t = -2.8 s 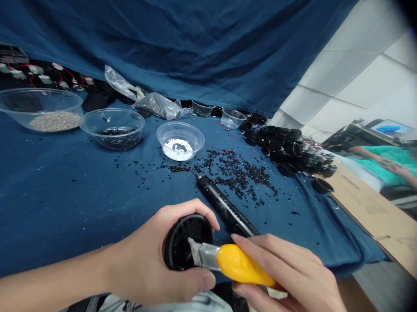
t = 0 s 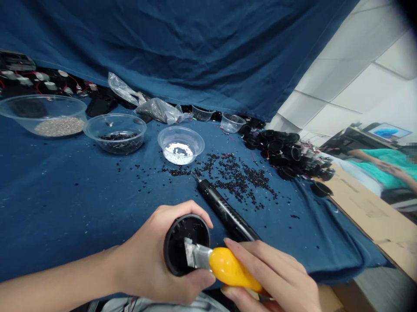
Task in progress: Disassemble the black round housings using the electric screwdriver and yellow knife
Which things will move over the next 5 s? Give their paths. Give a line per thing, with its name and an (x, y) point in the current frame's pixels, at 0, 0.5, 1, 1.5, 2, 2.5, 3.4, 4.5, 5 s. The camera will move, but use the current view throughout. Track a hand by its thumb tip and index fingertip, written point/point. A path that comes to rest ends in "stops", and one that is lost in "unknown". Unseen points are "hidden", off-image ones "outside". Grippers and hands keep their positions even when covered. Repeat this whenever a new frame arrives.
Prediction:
left hand: (208, 277)/(209, 235) (207, 273)/(207, 237) (207, 279)/(208, 238) (207, 284)/(207, 239) (206, 275)/(206, 239) (205, 272)/(206, 237) (207, 269)/(207, 236) (206, 273)/(206, 238) (215, 289)/(209, 235)
right hand: (228, 286)/(229, 247) (227, 292)/(226, 250) (228, 296)/(227, 251) (230, 301)/(224, 255) (226, 293)/(224, 250) (226, 297)/(222, 253) (227, 293)/(221, 255) (226, 293)/(223, 254) (245, 266)/(233, 292)

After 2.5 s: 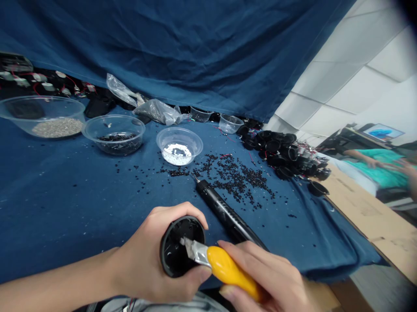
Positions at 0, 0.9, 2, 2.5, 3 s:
left hand: (203, 271)/(205, 237) (205, 268)/(206, 236) (205, 272)/(204, 237) (213, 287)/(207, 234) (210, 283)/(207, 238)
right hand: (224, 295)/(220, 252) (225, 291)/(219, 254) (223, 291)/(221, 253) (242, 264)/(231, 290) (242, 267)/(223, 273)

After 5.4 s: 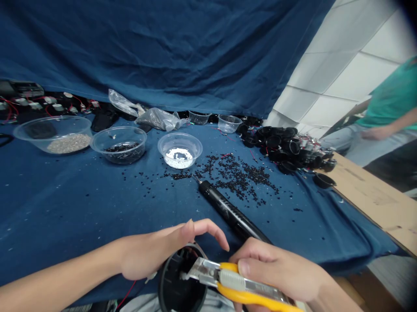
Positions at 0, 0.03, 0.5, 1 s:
left hand: (203, 219)/(227, 254) (204, 218)/(227, 255) (211, 225)/(227, 267) (212, 240)/(230, 265)
right hand: (234, 261)/(225, 294) (233, 261)/(226, 295) (228, 269)/(242, 310) (230, 264)/(238, 304)

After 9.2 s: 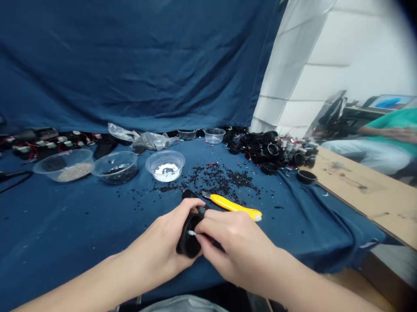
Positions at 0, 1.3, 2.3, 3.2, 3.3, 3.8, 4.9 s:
black round housing: (192, 235) hidden (30, 206) stops
small silver motor with red wires: hidden hidden hidden (226, 153) (214, 168) (161, 178) (192, 178)
right hand: (202, 238)/(202, 248) (356, 180)/(357, 186) unknown

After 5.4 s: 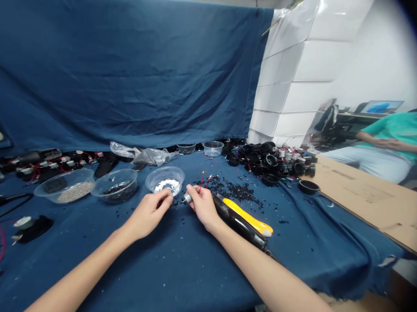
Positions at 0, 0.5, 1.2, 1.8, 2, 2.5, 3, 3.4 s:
small silver motor with red wires: (188, 198) (183, 204) (185, 203) (178, 214) (179, 214) (177, 217) stops
left hand: (173, 194)/(170, 206) (180, 211)/(179, 214) (180, 215)/(180, 216) (174, 226)/(173, 231) (175, 225)/(175, 229) (173, 227)/(171, 231) (174, 225)/(168, 231) (175, 224)/(167, 232)
right hand: (185, 187)/(184, 192) (178, 197)/(181, 201) (173, 205)/(181, 209) (167, 219)/(176, 222) (168, 219)/(175, 223) (166, 222)/(172, 221) (169, 224)/(178, 220) (167, 224)/(177, 216)

